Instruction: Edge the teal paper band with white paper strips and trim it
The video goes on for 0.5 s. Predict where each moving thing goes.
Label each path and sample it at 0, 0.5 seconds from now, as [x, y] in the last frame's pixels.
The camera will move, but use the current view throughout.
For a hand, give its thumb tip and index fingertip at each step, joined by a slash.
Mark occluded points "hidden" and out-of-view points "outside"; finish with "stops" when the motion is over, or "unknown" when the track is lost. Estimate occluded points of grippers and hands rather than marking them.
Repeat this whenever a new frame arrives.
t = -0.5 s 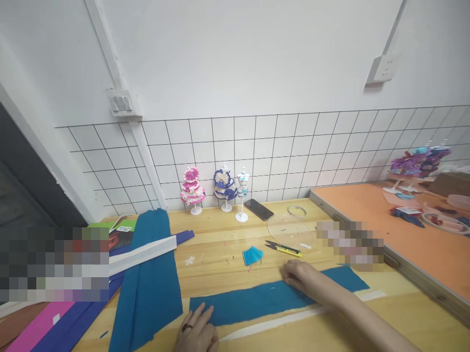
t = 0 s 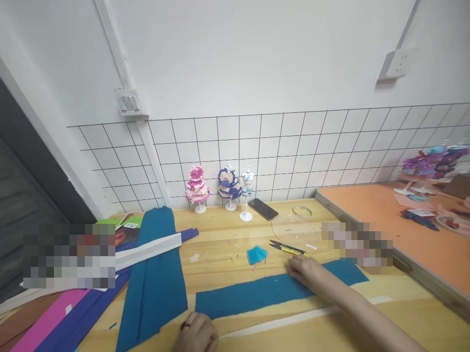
right hand: [290, 269]/[294, 279] [262, 333]/[266, 337]

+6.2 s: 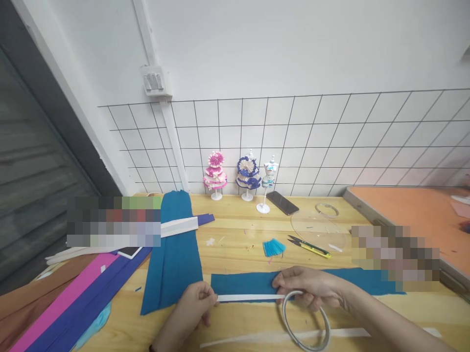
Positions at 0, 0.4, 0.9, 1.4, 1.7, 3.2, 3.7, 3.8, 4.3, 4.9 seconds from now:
roll of white tape: [305, 321] [319, 325] hidden hidden hidden hidden hidden hidden hidden hidden
white tape strip: [250, 297] [253, 301] [244, 305] [244, 303] [244, 302] [243, 302] [243, 301] [244, 301] [251, 299] [256, 300]
left hand: [220, 293]/[214, 299] [217, 296]/[211, 300] [207, 299]/[201, 303] [207, 300]/[202, 304] [206, 301]/[203, 303] [204, 304]/[204, 304] [201, 300]/[204, 299] [199, 301]/[206, 296] [215, 296]/[213, 303] [221, 294]/[213, 299]
right hand: [277, 281]/[277, 287] [292, 300]/[287, 297] [291, 303]/[302, 323] [293, 297]/[299, 314] [288, 295]/[296, 311] [297, 293]/[289, 306] [294, 294]/[290, 306] [296, 294]/[290, 306] [298, 294]/[294, 305] [318, 300]/[298, 300]

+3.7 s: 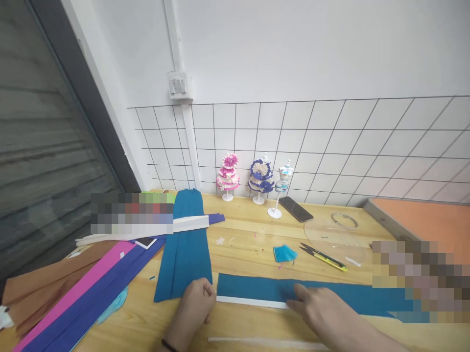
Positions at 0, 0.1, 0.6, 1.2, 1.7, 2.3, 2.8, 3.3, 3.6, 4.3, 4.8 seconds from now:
roll of white tape: hidden hidden hidden hidden hidden [362, 309] [362, 312] [362, 311] [362, 311] [349, 310] hidden
white tape strip: [252, 302] [252, 302] [259, 302] [265, 303] [269, 303] [267, 303] [266, 303] [267, 302] [266, 302] [252, 301] [261, 301]
left hand: [210, 295]/[213, 295] [208, 296]/[215, 293] [224, 293]/[221, 300] [230, 292]/[221, 297] [232, 292]/[221, 296] [231, 292]/[222, 298] [230, 290]/[222, 299] [230, 290]/[222, 299] [229, 289]/[222, 299] [277, 310]/[292, 299] [291, 313]/[299, 306]
right hand: [305, 302]/[301, 315] [308, 303]/[301, 314] [310, 303]/[304, 314] [331, 312]/[309, 309] [341, 324]/[307, 304] [338, 330]/[316, 316] [340, 333]/[322, 326] [341, 331]/[312, 309] [338, 331]/[322, 321] [328, 328]/[320, 322] [353, 323]/[333, 310]

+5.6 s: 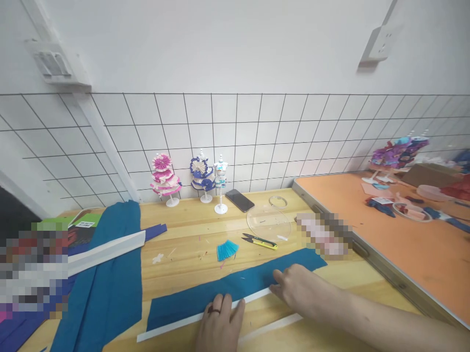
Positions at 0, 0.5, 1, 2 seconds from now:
white tape strip: [201, 317] [202, 316] [202, 316] [229, 302]
left hand: [224, 322]/[242, 301] [225, 318]/[242, 298] [225, 315]/[242, 299] [253, 300]/[265, 290]
right hand: [298, 295]/[286, 295] [299, 298]/[284, 296] [298, 297]/[280, 293] [312, 280]/[308, 290]

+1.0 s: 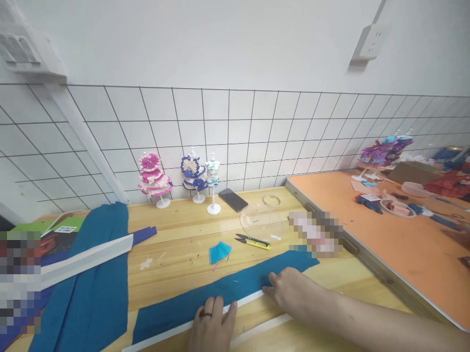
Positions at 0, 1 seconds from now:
white tape strip: [192, 325] [222, 308]
left hand: [217, 321]/[235, 303] [247, 304]/[258, 292]
right hand: [291, 299]/[274, 295] [305, 281]/[302, 292]

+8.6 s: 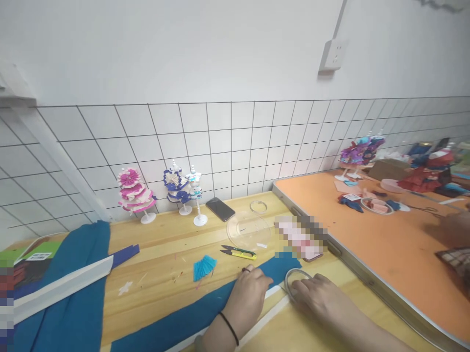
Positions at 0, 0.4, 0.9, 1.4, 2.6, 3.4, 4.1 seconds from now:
roll of white tape: hidden [302, 279] [305, 274] [314, 274] [314, 265] hidden hidden
white tape strip: [192, 339] [273, 288] [263, 294] [263, 294] [254, 298] [259, 297] [292, 273]
left hand: [267, 284]/[275, 289] [277, 275]/[283, 276] [287, 277]/[287, 275] [289, 277]/[287, 274] [276, 283]/[276, 276] [283, 279]/[283, 281] [290, 277]/[285, 279]

